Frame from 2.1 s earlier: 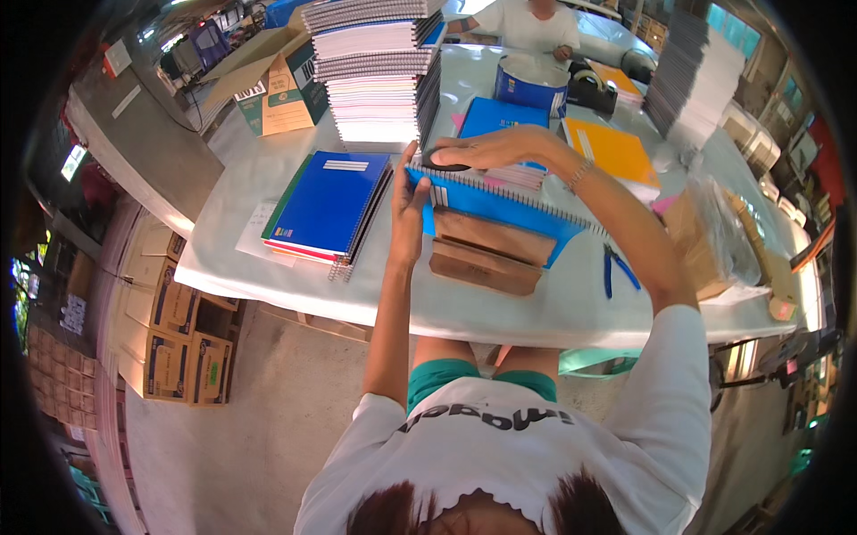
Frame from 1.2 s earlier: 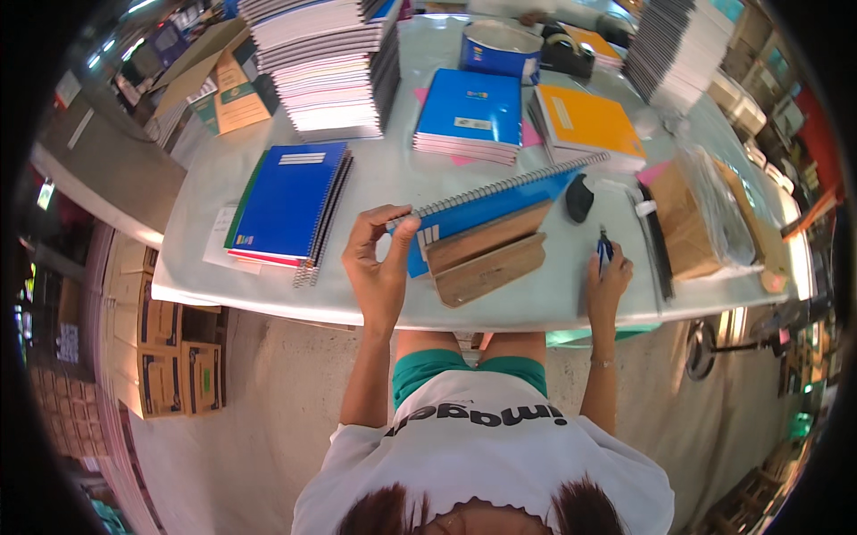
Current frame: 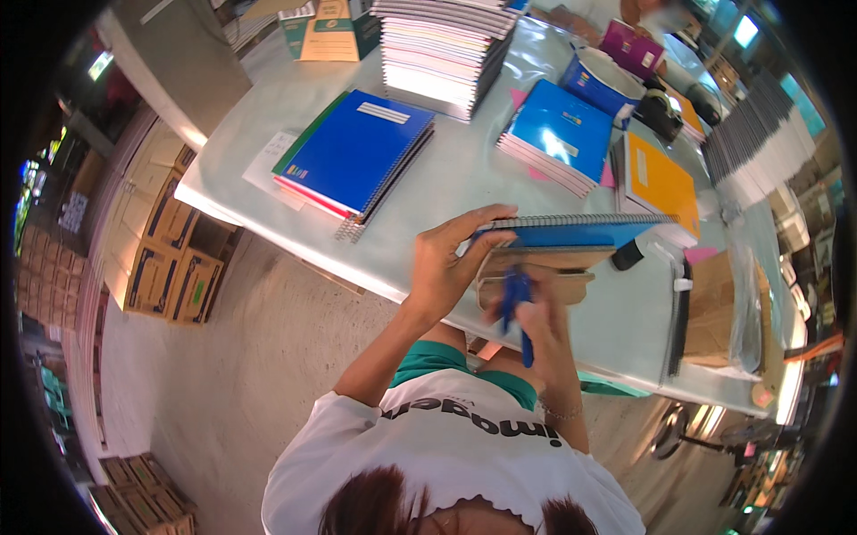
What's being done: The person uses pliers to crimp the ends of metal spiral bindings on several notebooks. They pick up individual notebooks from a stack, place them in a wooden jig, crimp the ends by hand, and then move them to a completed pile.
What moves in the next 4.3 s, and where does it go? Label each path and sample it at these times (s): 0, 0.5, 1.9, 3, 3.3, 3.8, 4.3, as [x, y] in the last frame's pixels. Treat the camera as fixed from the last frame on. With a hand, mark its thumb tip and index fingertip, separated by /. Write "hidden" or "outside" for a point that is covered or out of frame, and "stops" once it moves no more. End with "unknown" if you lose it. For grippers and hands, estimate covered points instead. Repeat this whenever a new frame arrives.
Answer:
light blue spiral notebook: [565, 233] [526, 201] [345, 139] [335, 165] stops
blue-handled pliers: [516, 301] [628, 311] [627, 304] [423, 221] [379, 221] stops
left hand: [491, 231]/[505, 210] [441, 168]/[444, 148] [374, 183]/[372, 163] [350, 224]/[339, 220] stops
right hand: [514, 309]/[508, 275] [580, 282]/[621, 252] [616, 316]/[640, 298] [431, 235]/[431, 203] [383, 231]/[393, 203] [376, 230]/[388, 208] [373, 231]/[390, 218]

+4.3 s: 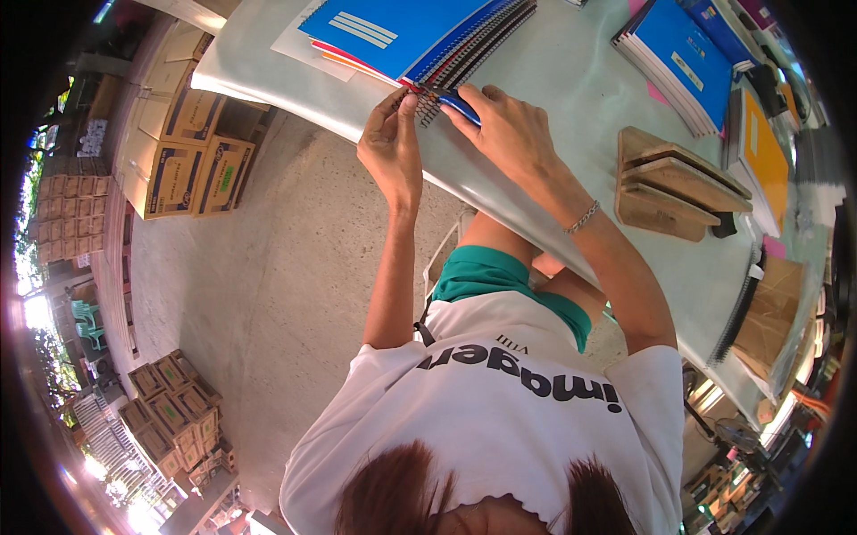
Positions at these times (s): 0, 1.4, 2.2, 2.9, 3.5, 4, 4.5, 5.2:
left hand: [412, 96]/[405, 93] [392, 99]/[388, 91] [415, 106]/[408, 99] [421, 107]/[408, 99] stops
right hand: [447, 113]/[470, 99] [452, 112]/[471, 95] [447, 118]/[465, 99] [458, 121]/[474, 97] [466, 121]/[482, 100] [454, 121]/[469, 96] [453, 117]/[470, 99] [450, 114]/[468, 100]

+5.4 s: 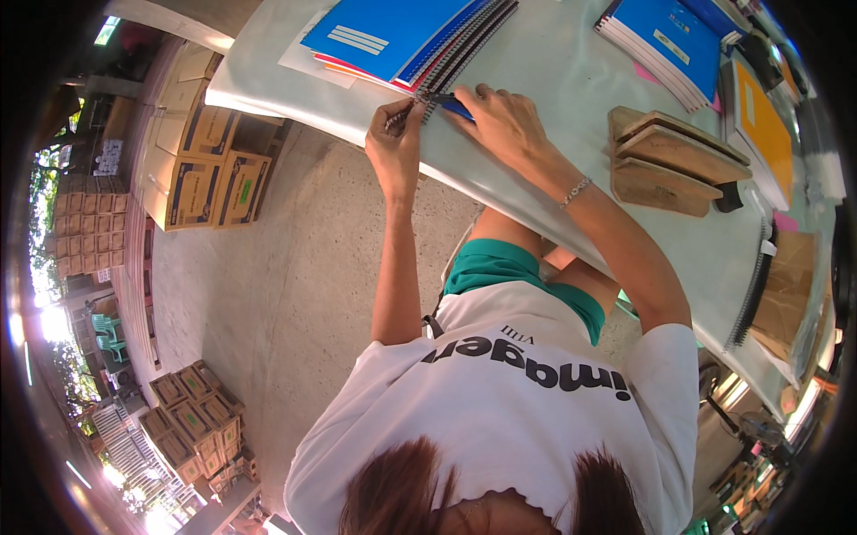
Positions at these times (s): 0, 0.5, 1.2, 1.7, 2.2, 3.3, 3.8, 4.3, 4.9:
blue-handled pliers: [451, 104] [465, 103] [460, 100] [470, 107] [460, 108] [516, 118] [516, 118] [516, 118] [462, 103]
bunch of spiral wire offcuts: [396, 120] [408, 116] [407, 114] [410, 113] [419, 116] hidden [828, 337] hidden hidden
left hand: [418, 105]/[411, 104] [431, 109]/[415, 101] [431, 104]/[418, 100] [423, 113]/[408, 102] [429, 113]/[420, 104] [639, 209]/[652, 190] [673, 239]/[698, 221] [373, 93]/[371, 75] [401, 83]/[411, 67]
right hand: [454, 115]/[468, 99] [466, 115]/[477, 93] [458, 109]/[472, 90] [470, 118]/[485, 98] [463, 115]/[475, 99] [650, 175]/[621, 140] unknown

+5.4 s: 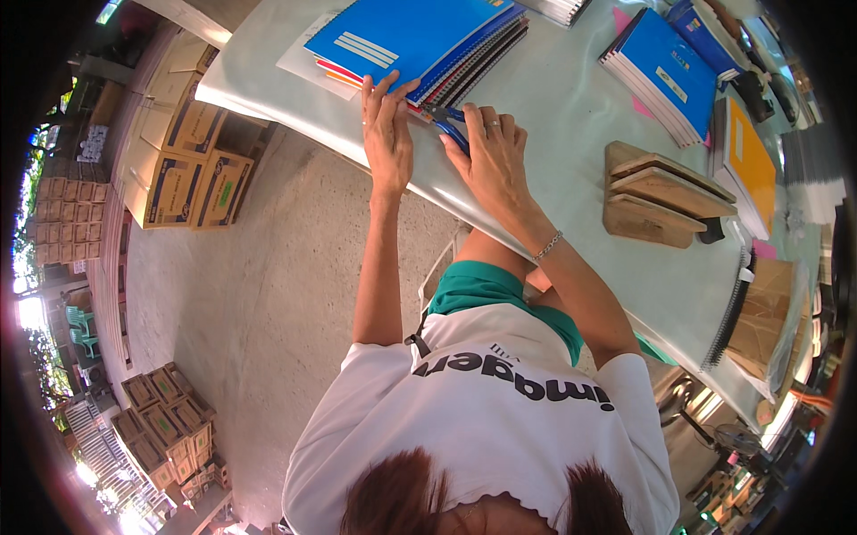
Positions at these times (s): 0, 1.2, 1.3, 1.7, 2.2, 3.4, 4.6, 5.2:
blue-handled pliers: [447, 123] [454, 133] [454, 134] [459, 133] [453, 134] [457, 132] [457, 134] [471, 134]
right hand: [442, 139]/[468, 112] [445, 143]/[465, 124] [443, 141]/[463, 132] [456, 145]/[480, 120] [445, 146]/[467, 120] [450, 142]/[469, 118] [453, 147]/[471, 123] [465, 145]/[487, 121]

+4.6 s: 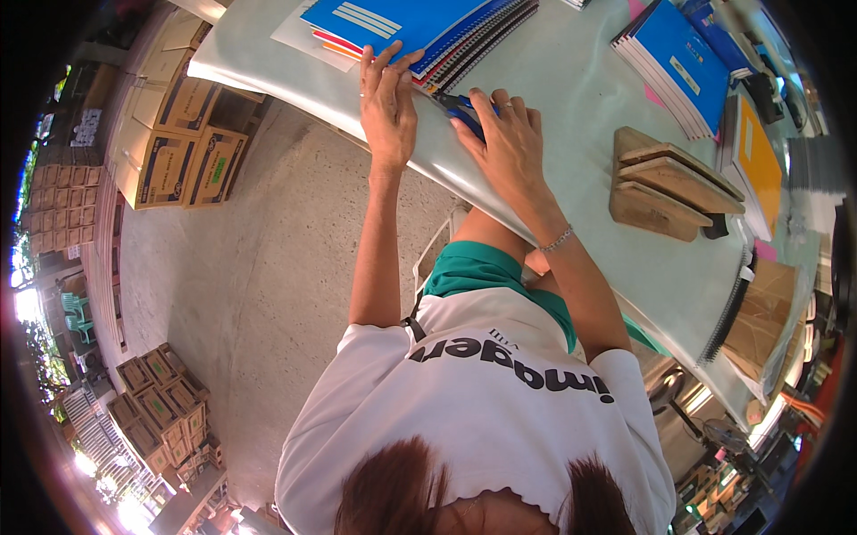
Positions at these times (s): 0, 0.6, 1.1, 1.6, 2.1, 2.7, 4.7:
light blue spiral notebook: [406, 17] [406, 17] [406, 17] [406, 17] [406, 17] [406, 17] [432, 56]
blue-handled pliers: [461, 110] [477, 109] [473, 105] [485, 102] [473, 103] [470, 113] [637, 83]
stack of multicolored spiral notebooks: [423, 37] [423, 37] [423, 37] [423, 37] [423, 37] [423, 37] [434, 75]
right hand: [455, 123]/[476, 99] [469, 121]/[493, 97] [462, 111]/[485, 101] [477, 115]/[501, 97] [463, 114]/[485, 94] [464, 125]/[488, 99] [394, 209]/[433, 157]

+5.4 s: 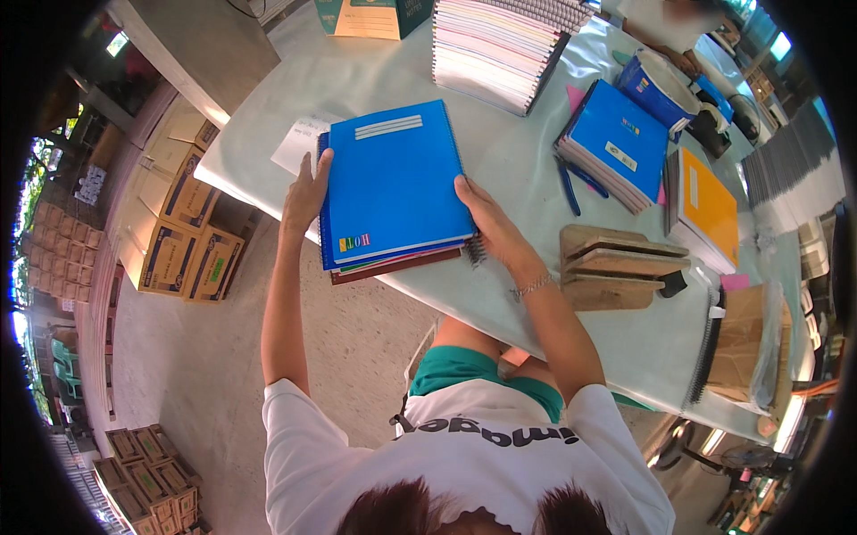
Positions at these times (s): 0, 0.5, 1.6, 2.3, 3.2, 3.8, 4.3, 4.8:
light blue spiral notebook: [395, 181] [425, 176] [419, 157] [414, 167] stops
blue-handled pliers: [574, 185] [574, 185] [565, 177] [479, 236] [413, 253] [411, 246] [427, 255] [417, 255]
stack of multicolored spiral notebooks: [398, 195] [422, 188] [418, 174] [416, 192] stops
left hand: [330, 151]/[308, 156] [405, 110]/[397, 109] [439, 228]/[470, 203] [369, 234]/[361, 210] [374, 245]/[372, 234] [376, 246]/[376, 237] [379, 251]/[375, 241] [387, 251]/[382, 243]
right hand: [460, 173]/[444, 177] [425, 226]/[456, 211] [558, 186]/[598, 178] [471, 251]/[484, 223] [409, 260]/[424, 231] [408, 252]/[428, 235] [426, 265]/[436, 235] [417, 263]/[429, 243]

